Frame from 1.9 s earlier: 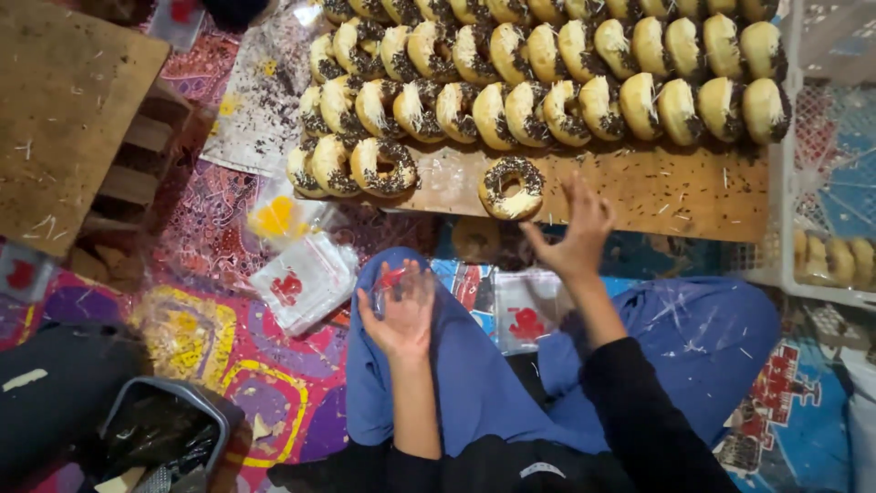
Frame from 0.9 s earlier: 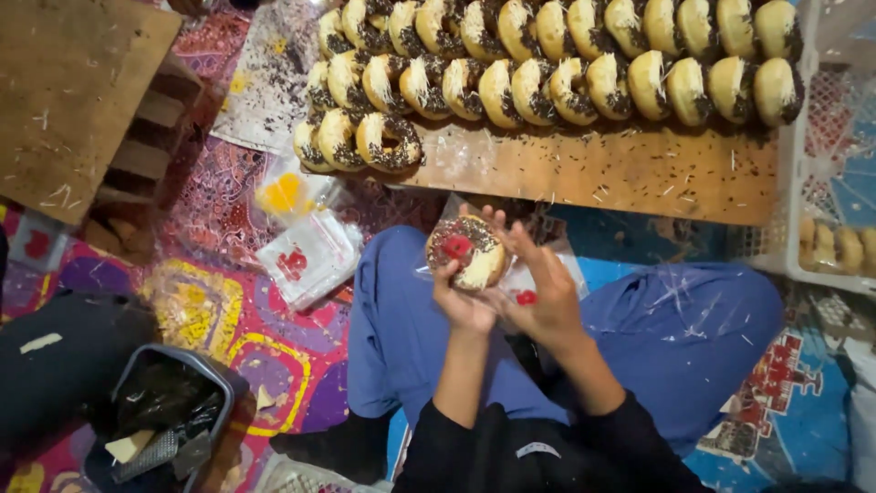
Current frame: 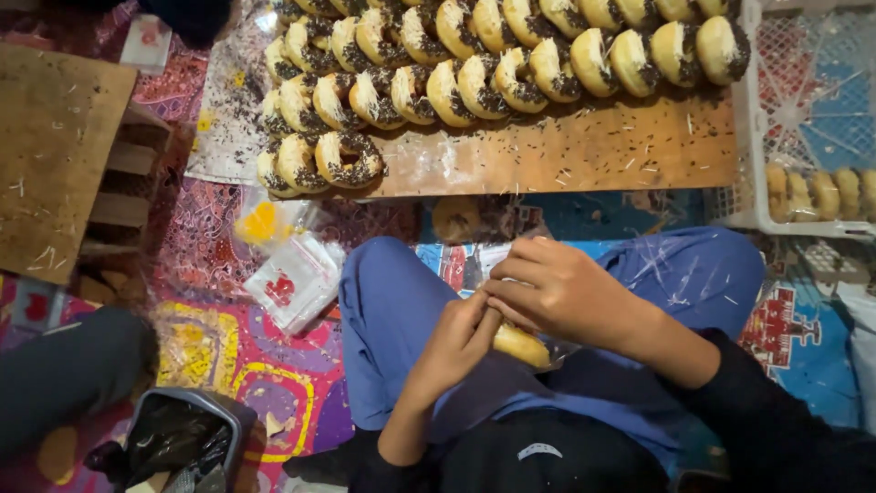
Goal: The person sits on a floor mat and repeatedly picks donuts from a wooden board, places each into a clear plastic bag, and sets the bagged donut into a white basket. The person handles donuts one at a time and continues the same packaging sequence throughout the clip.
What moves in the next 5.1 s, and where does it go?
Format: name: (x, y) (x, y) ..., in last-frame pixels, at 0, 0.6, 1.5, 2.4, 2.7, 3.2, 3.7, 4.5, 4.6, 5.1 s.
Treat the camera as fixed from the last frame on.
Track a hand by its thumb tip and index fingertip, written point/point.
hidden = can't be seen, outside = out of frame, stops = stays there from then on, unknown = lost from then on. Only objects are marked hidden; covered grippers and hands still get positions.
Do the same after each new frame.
chocolate and cheese donut: (520, 342) (403, 267) (408, 311) (457, 220) stops
chocolate and cheese donut: (349, 159) (349, 159) (349, 159) (349, 159) (349, 159) (350, 159) (437, 168) (414, 278) (457, 315) (484, 329)
clear plastic bag with red logo: (517, 338) (403, 266) (408, 313) (457, 220) stops
clear plastic bag with red logo: hidden hidden (514, 284) (519, 270) (521, 254) (337, 319) (348, 288) (409, 270) (457, 306) (482, 323)
left hand: (498, 307)/(499, 306) (413, 298)/(386, 270) (383, 327)/(386, 334) (507, 280)/(479, 259) (530, 306)/(500, 265) (293, 319)/(311, 306) (301, 295)/(329, 271) (361, 272)/(373, 241) (381, 284)/(382, 260) (464, 293)/(467, 288)
right hand: (501, 306)/(492, 287) (460, 326)/(470, 257) (442, 314)/(443, 318) (528, 302)/(529, 299) (511, 283)/(499, 241) (345, 184)/(377, 115) (426, 200)/(471, 137) (427, 300)/(413, 295) (442, 302)/(430, 290) (472, 297)/(460, 277)

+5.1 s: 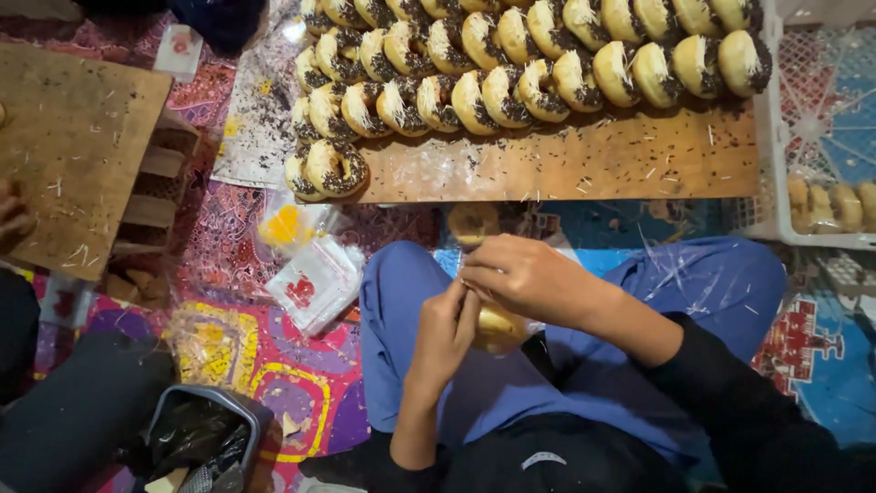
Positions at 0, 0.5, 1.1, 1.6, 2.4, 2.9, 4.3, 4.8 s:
chocolate and cheese donut: (495, 326) (434, 274) (431, 325) (382, 254) (463, 228) stops
clear plastic bag with red logo: (494, 320) (434, 274) (429, 321) (380, 253) (463, 227) stops
left hand: (477, 291)/(479, 286) (441, 299)/(415, 269) (382, 290)/(392, 301) (339, 265)/(342, 270) (444, 234)/(433, 227) (467, 236)/(452, 224) (471, 227)/(449, 221) (465, 222)/(431, 225)
right hand: (484, 293)/(473, 273) (494, 314)/(489, 243) (444, 269)/(440, 276) (413, 234)/(420, 248) (539, 276)/(538, 267) (528, 268)/(522, 257) (530, 276)/(529, 276) (552, 316)/(549, 312)

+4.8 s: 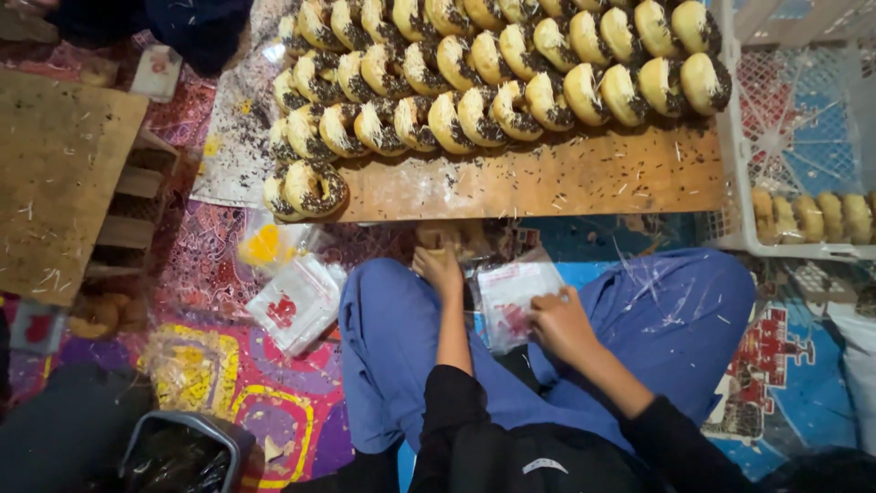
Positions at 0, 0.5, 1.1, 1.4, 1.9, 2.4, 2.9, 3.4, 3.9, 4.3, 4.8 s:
chocolate and cheese donut: (315, 189) (315, 189) (315, 189) (315, 189) (315, 189) (315, 189) (430, 183) (426, 277) (482, 315) (519, 348) (429, 327)
clear plastic bag with red logo: (517, 301) (534, 330) (534, 317) (512, 303) (279, 325) (281, 357) (351, 280) (408, 274) (474, 312) (520, 344) (431, 320)
left hand: (448, 237)/(414, 240) (474, 234)/(427, 238) (513, 273)/(469, 249) (534, 311)/(538, 309) (247, 322)/(256, 310) (248, 363)/(258, 344) (311, 293)/(335, 272) (374, 284)/(383, 243) (421, 273)/(424, 250) (489, 310)/(496, 303) (401, 302)/(413, 280)
right hand: (533, 329)/(531, 324) (541, 347)/(538, 339) (544, 343)/(534, 331) (520, 329)/(508, 295) (320, 251)/(337, 243) (429, 193)/(435, 142) (412, 219)/(454, 148) (421, 314)/(444, 232) (476, 322)/(476, 308) (489, 311)/(485, 289) (612, 273)/(611, 251)

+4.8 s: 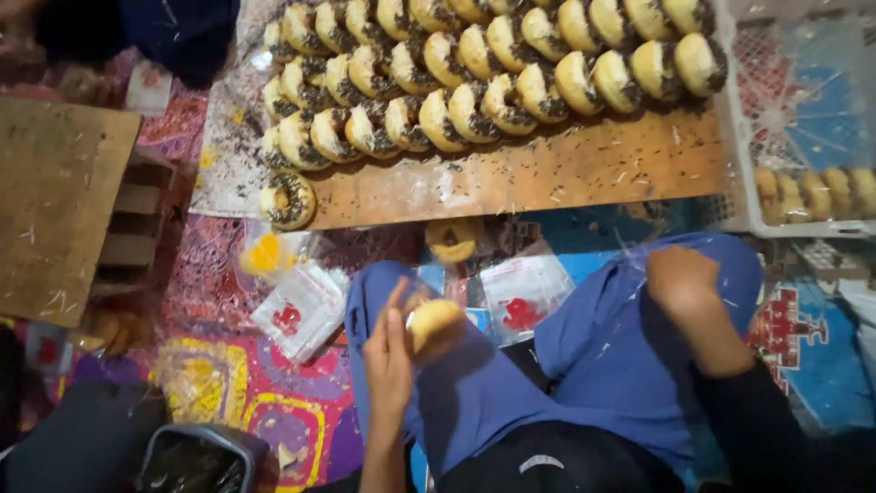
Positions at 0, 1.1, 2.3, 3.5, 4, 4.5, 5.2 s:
chocolate and cheese donut: (434, 326) (429, 343) hidden hidden hidden hidden hidden
stack of clear plastic bags: (524, 296) (524, 296) (524, 296) (524, 296) (524, 296) (520, 293) (518, 273)
bunch of bagged donuts: hidden hidden (429, 367) (762, 110) (785, 131) stops
left hand: (402, 307)/(413, 282) (408, 361)/(408, 368) (469, 379)/(463, 328) (491, 293)/(486, 273) (501, 325)/(500, 312) (505, 302)/(483, 287) (515, 281)/(482, 265)
right hand: (615, 261)/(613, 239) (455, 336)/(459, 341) (463, 400)/(436, 315) (803, 87)/(813, 69) (528, 285)/(521, 254) (532, 289)/(565, 260) (528, 272)/(540, 251)

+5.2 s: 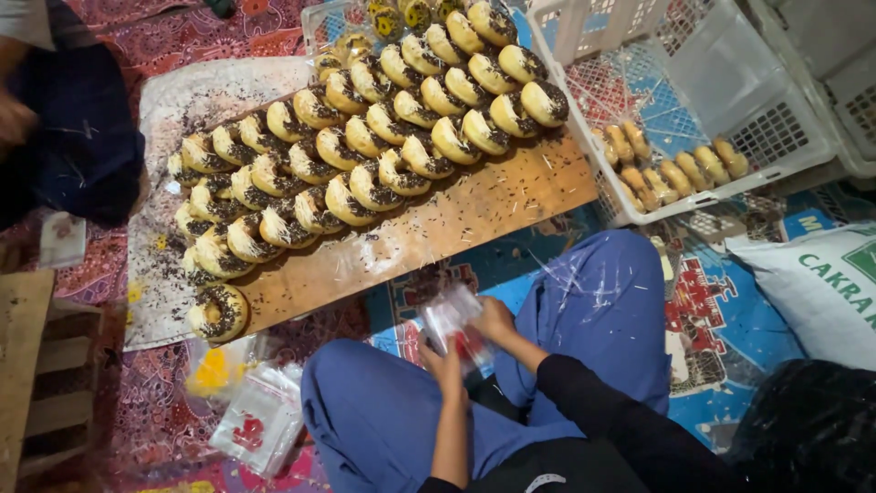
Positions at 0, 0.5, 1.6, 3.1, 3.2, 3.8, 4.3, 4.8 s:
chocolate and cheese donut: (219, 312) (219, 312) (219, 312) (329, 266) (347, 262) (363, 299) (383, 355) (354, 354)
clear plastic bag with red logo: hidden hidden (453, 335) (310, 482) (317, 479) (316, 386) (373, 358) (340, 353)
stack of clear plastic bags: (456, 326) (458, 323) (460, 337) (437, 321) stops
left hand: (454, 334)/(422, 328) (477, 359)/(441, 338) (443, 344)/(426, 335) (274, 483)/(269, 480) (282, 480)/(278, 476) (276, 404)/(292, 380) (347, 376)/(346, 336) (336, 374)/(298, 332)
right hand: (465, 322)/(470, 299) (472, 299)/(479, 286) (457, 320)/(454, 305) (360, 262)/(337, 253) (388, 239)/(359, 227) (357, 325)/(385, 255) (387, 386)/(399, 302) (372, 390)/(386, 295)

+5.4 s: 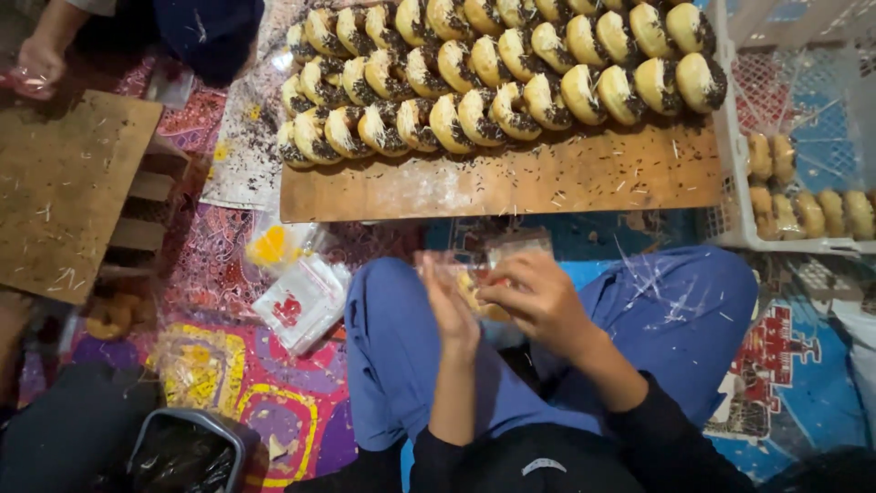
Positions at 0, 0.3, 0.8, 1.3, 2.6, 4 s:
chocolate and cheese donut: (482, 293) (515, 348) (505, 354) (426, 278) (402, 312) (475, 238)
clear plastic bag with red logo: (475, 285) (517, 339) (508, 346) (424, 277) (404, 314) (475, 238)
clear plastic bag with red logo: hidden hidden hidden hidden (518, 281) (592, 233)
left hand: (437, 260)/(462, 245) (493, 302)/(502, 292) (490, 305)/(491, 308) (423, 295)/(407, 266) (374, 333)/(374, 338) (621, 280)/(633, 254)
right hand: (493, 310)/(484, 299) (500, 286)/(499, 261) (493, 308)/(484, 286) (507, 309)/(504, 239) (444, 315)/(442, 324) (590, 270)/(589, 243)

